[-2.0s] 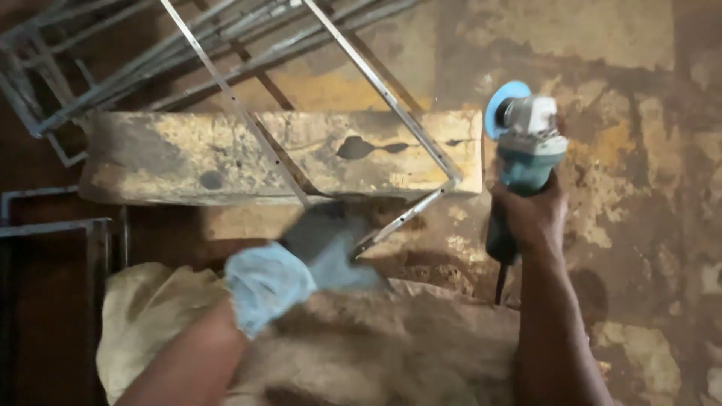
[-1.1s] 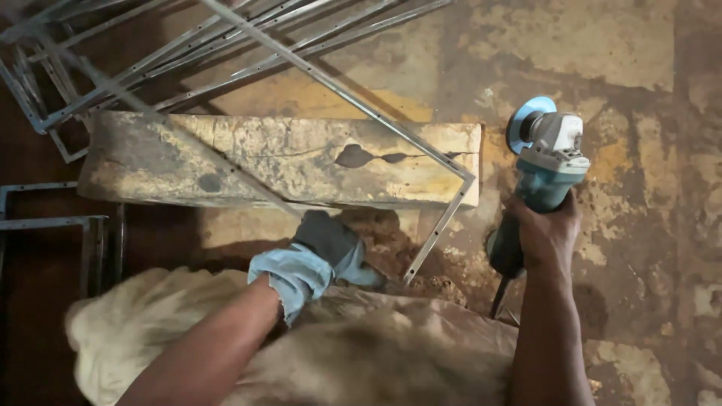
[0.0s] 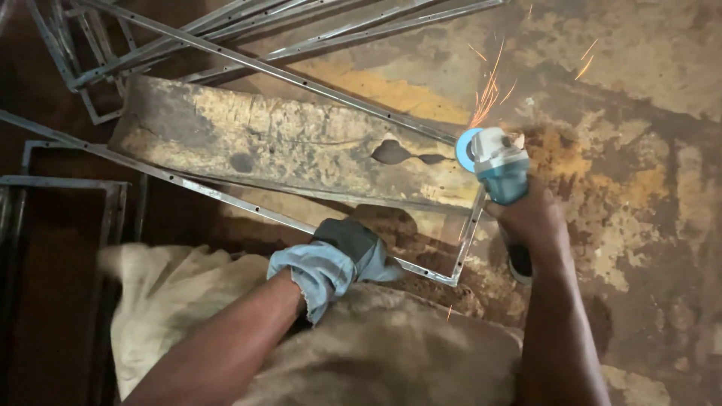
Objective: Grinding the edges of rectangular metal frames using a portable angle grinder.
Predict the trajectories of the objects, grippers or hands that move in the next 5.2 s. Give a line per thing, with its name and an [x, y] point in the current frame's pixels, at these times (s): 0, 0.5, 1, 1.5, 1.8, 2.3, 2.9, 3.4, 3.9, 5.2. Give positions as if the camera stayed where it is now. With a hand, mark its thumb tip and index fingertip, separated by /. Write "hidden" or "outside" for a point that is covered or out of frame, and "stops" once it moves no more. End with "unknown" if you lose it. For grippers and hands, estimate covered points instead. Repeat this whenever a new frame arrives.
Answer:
teal angle grinder with blue disc: [504, 178] [514, 190] [529, 196] [510, 209] [525, 204] [523, 206] [512, 216] [516, 221] [521, 219] [524, 199]
rectangular metal frame with drilled holes: [237, 124] [239, 128] [242, 132] [244, 125] [239, 125] [243, 121] [252, 122] [252, 121] [275, 120] [249, 143]
left hand: [400, 272]/[390, 247] [385, 266]/[383, 249] [375, 263]/[355, 249] [383, 245]/[357, 227] [382, 243]/[357, 220] [354, 228]/[336, 216] [356, 213]/[337, 210] [355, 211]/[338, 204] [360, 210]/[342, 199] [354, 242]/[338, 236]
right hand: [488, 206]/[511, 182] [497, 219]/[529, 200] [507, 222]/[538, 202] [500, 240]/[529, 211] [504, 230]/[532, 202] [505, 236]/[543, 203] [504, 250]/[529, 217] [513, 251]/[531, 217] [520, 255]/[538, 222] [513, 239]/[548, 205]

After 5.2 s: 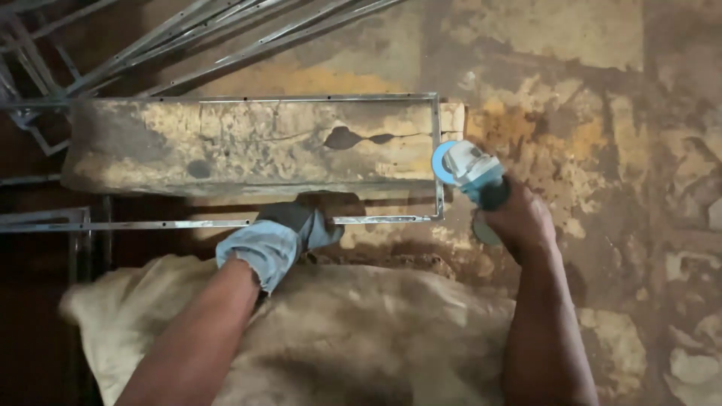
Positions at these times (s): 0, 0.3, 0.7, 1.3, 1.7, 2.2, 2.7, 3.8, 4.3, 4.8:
teal angle grinder with blue disc: [482, 180] [465, 148] [480, 151] [545, 164] [580, 160] [571, 146] [563, 154] hidden hidden [540, 174]
rectangular metal frame with drilled holes: [214, 161] [225, 167] [215, 166] [212, 133] [275, 108] [217, 148] [213, 145] [243, 164] [238, 160] [223, 164]
left hand: [330, 243]/[315, 240] [342, 236]/[323, 236] [334, 234]/[316, 230] [298, 162]/[259, 162] [249, 112]/[215, 116] [287, 116]/[254, 118] [291, 81]/[279, 69] [272, 233]/[263, 212] [291, 216]/[294, 198] [324, 216]/[325, 197]
right hand: [477, 218]/[504, 183] [456, 178]/[484, 151] [467, 178]/[496, 158] [516, 184]/[546, 173] [542, 174]/[570, 163] [534, 163]/[560, 152] [528, 170]/[553, 157] unknown

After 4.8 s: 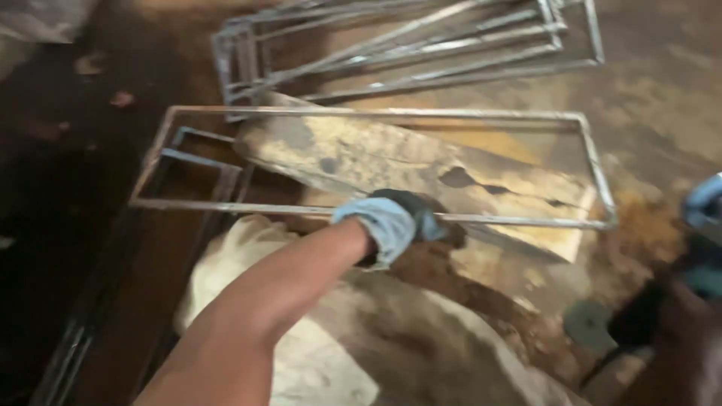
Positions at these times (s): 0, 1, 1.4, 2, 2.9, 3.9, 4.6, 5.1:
teal angle grinder with blue disc: [688, 276] [641, 252] [634, 248] [609, 249] [658, 256] [605, 242] [569, 235] [555, 233]
rectangular metal frame with drilled holes: [376, 164] [363, 154] [359, 155] [362, 154] [373, 154] [363, 156] [361, 151] [366, 157]
left hand: [449, 237]/[448, 220] [433, 232]/[410, 217] [433, 231]/[410, 213] [438, 237]/[411, 225] [447, 228]/[423, 213] [423, 232]/[413, 226] [363, 218]/[360, 215] [388, 216]/[387, 214]
right hand: [659, 271]/[721, 269] [607, 280]/[656, 272] [602, 276]/[645, 263] [582, 274]/[629, 265] [622, 280]/[679, 273] [576, 272]/[618, 257] [554, 270]/[594, 239] [540, 265]/[582, 236]

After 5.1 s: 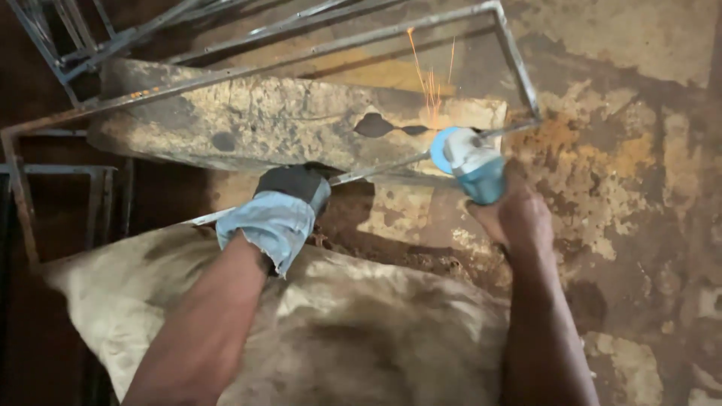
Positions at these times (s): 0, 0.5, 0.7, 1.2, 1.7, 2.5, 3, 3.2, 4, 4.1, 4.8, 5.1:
teal angle grinder with blue disc: [479, 173] [492, 163] [453, 172] [541, 162] [456, 173] [455, 181] [458, 176] [494, 169] [437, 179] [447, 180] [455, 178] [472, 172]
rectangular metal frame with drilled holes: [271, 132] [278, 139] [280, 134] [280, 141] [298, 133] [303, 122] [315, 124] [312, 123] [318, 124] [321, 124] [328, 126] [340, 125]
left hand: [312, 193]/[311, 190] [330, 189]/[327, 189] [328, 196]/[328, 191] [289, 209]/[287, 208] [293, 208]/[296, 208] [299, 197]/[294, 197] [313, 211]/[314, 213] [311, 220]/[317, 219] [324, 202]/[320, 203] [329, 193]/[320, 194] [317, 211]/[319, 213] [293, 202]/[273, 197]
right hand: [470, 208]/[504, 170] [473, 195]/[509, 171] [446, 205]/[482, 174] [514, 192]/[552, 173] [452, 210]/[478, 180] [449, 217]/[477, 189] [450, 215]/[492, 178] [474, 203]/[511, 175] [441, 215]/[465, 187] [445, 217]/[470, 189] [450, 212]/[476, 187] [459, 204]/[503, 174]

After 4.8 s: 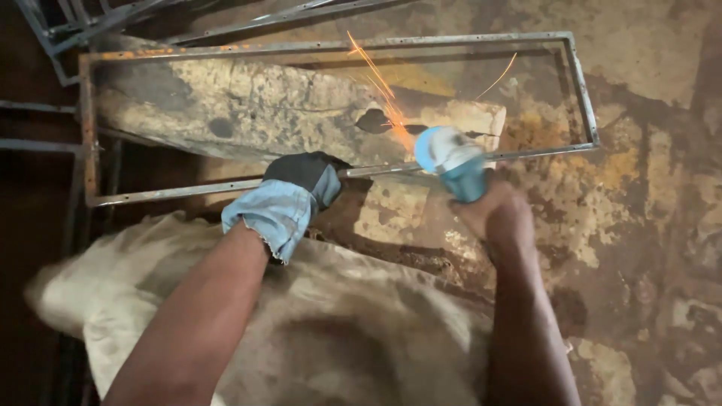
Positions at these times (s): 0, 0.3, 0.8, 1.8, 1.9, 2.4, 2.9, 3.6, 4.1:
teal angle grinder with blue disc: [460, 171] [478, 166] [451, 166] [499, 169] [482, 171] [520, 168] [497, 164] [438, 165] [434, 166]
rectangular metal frame with drilled holes: [338, 111] [350, 110] [383, 101] [375, 102] [380, 102] [383, 103] [387, 100] stops
left hand: [322, 196]/[323, 198] [298, 186]/[277, 180] [335, 177]/[336, 177] [328, 181]/[330, 181] [331, 180]/[336, 181] [324, 193]/[329, 194] [335, 176]/[331, 181] [337, 179]/[330, 184] [335, 176]/[337, 178]
right hand: [454, 205]/[480, 182] [464, 198]/[508, 170] [441, 199]/[475, 170] [487, 207]/[517, 178] [478, 212]/[514, 162] [502, 200]/[541, 175] [479, 193]/[514, 175] [436, 203]/[455, 167] [433, 207]/[457, 159]

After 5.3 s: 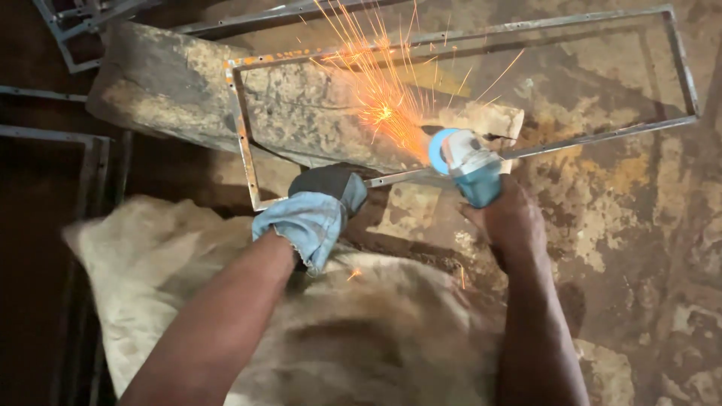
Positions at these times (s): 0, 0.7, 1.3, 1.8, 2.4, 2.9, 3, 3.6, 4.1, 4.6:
teal angle grinder with blue disc: [475, 174] [472, 171] [488, 172] [516, 174] [519, 170] [493, 181] [516, 176] [492, 180] [463, 183] [551, 174]
rectangular metal frame with drilled holes: [463, 101] [465, 98] [472, 100] [480, 98] [481, 91] [489, 93] stops
left hand: [351, 200]/[349, 200] [351, 191]/[344, 191] [342, 201]/[331, 199] [345, 209]/[334, 208] [388, 198]/[379, 205] [370, 208]/[359, 200] [368, 206]/[356, 202] [372, 214]/[362, 210] [372, 201]/[361, 201] [373, 206]/[361, 205]
right hand: [460, 209]/[497, 184] [463, 209]/[493, 185] [476, 209]/[508, 182] [495, 207]/[530, 181] [495, 202]/[529, 182] [475, 215]/[506, 189] [494, 208]/[529, 184] [476, 215]/[509, 188] [461, 218]/[491, 191] [527, 201]/[562, 187]

